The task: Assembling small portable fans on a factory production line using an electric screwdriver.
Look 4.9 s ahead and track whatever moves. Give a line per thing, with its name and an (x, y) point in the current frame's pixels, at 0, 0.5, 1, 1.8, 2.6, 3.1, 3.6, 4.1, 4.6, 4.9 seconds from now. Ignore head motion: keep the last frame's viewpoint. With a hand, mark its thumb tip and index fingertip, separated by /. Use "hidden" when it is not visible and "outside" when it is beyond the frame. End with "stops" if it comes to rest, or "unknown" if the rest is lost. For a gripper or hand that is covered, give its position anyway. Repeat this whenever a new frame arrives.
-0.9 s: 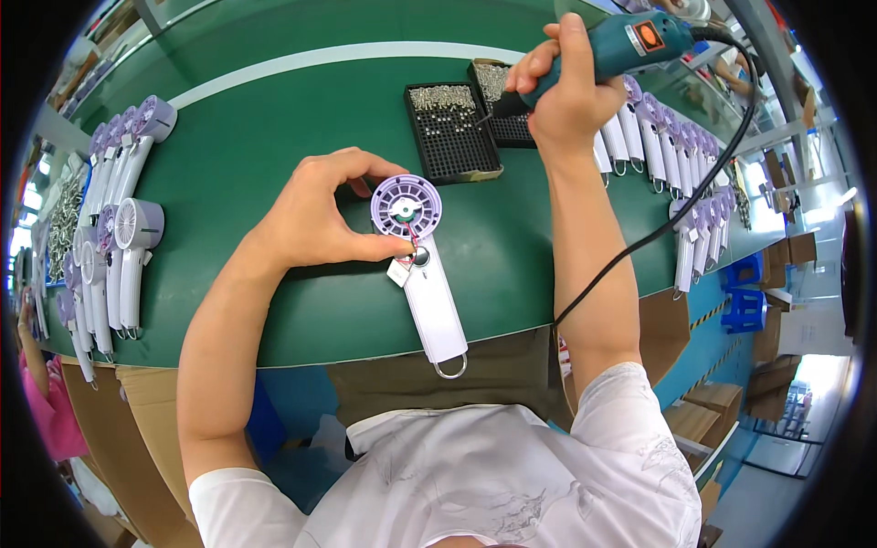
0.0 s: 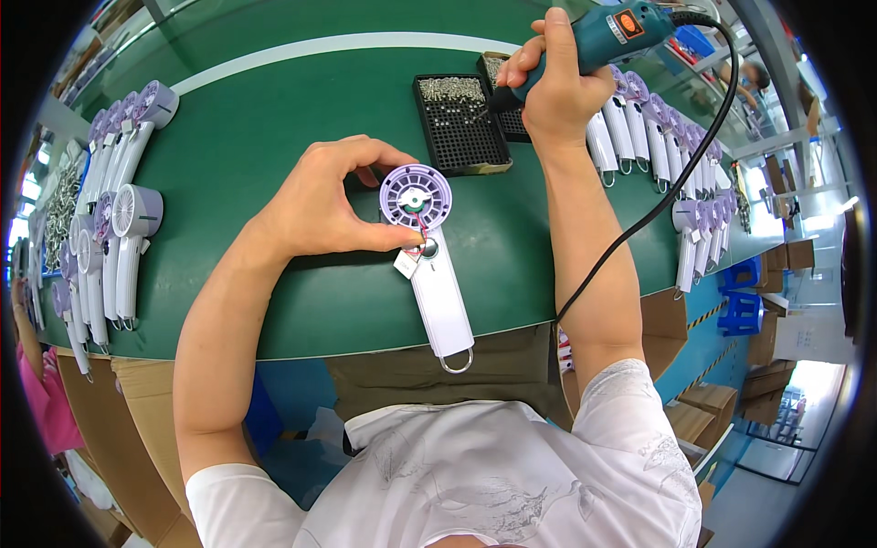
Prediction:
teal electric screwdriver: (589, 48) (575, 39) (629, 91) (552, 101) (434, 251) (631, 243) (665, 230) (691, 243) (742, 269) (512, 225)
white and purple handheld fan: (432, 262) (432, 261) (433, 261) (435, 257) (443, 272) (643, 240) (673, 231) (681, 232) stops
white and purple handheld fan: (132, 244) (132, 244) (132, 244) (132, 244) (132, 244) (132, 244) (132, 244) (132, 244) (134, 242) (249, 197)
left hand: (408, 241)/(407, 171) (410, 240)/(409, 171) (409, 238)/(413, 171) (423, 240)/(419, 173) (409, 224)/(399, 165) (398, 185)/(396, 157) (393, 180)/(385, 171) (375, 193)/(368, 182) (139, 253)/(129, 253) (224, 207)/(264, 183)
right hand: (553, 11)/(533, 28) (531, 3)/(517, 36) (650, 37)/(566, 32) (481, 93)/(479, 119) (449, 295)/(484, 241) (624, 269)/(638, 267) (658, 256)/(672, 257) (682, 252)/(697, 241) (721, 243)/(718, 204) (447, 257)/(431, 234)

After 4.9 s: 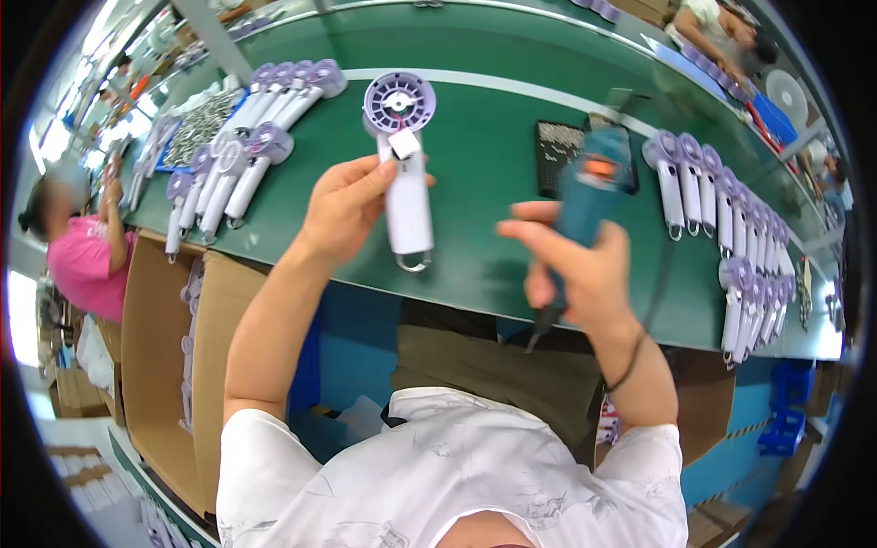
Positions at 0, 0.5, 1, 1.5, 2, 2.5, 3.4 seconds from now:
teal electric screwdriver: (581, 219) (568, 235) (570, 220) (646, 134) (668, 122) (683, 135) (662, 126)
white and purple handheld fan: (404, 159) (513, 158) (509, 152) (500, 123) (500, 123) (500, 132) (505, 137)
left hand: (383, 159)/(412, 159) (486, 176)/(525, 160) (525, 183)/(515, 164) (518, 138)/(510, 145) (489, 140)/(514, 149) (505, 170)/(506, 157) (515, 177)/(510, 168)
right hand: (533, 227)/(525, 218) (544, 229)/(521, 232) (516, 239)/(524, 224) (666, 101)/(604, 111) (721, 134)/(653, 83) (683, 100)/(656, 93) (651, 84)/(638, 95)

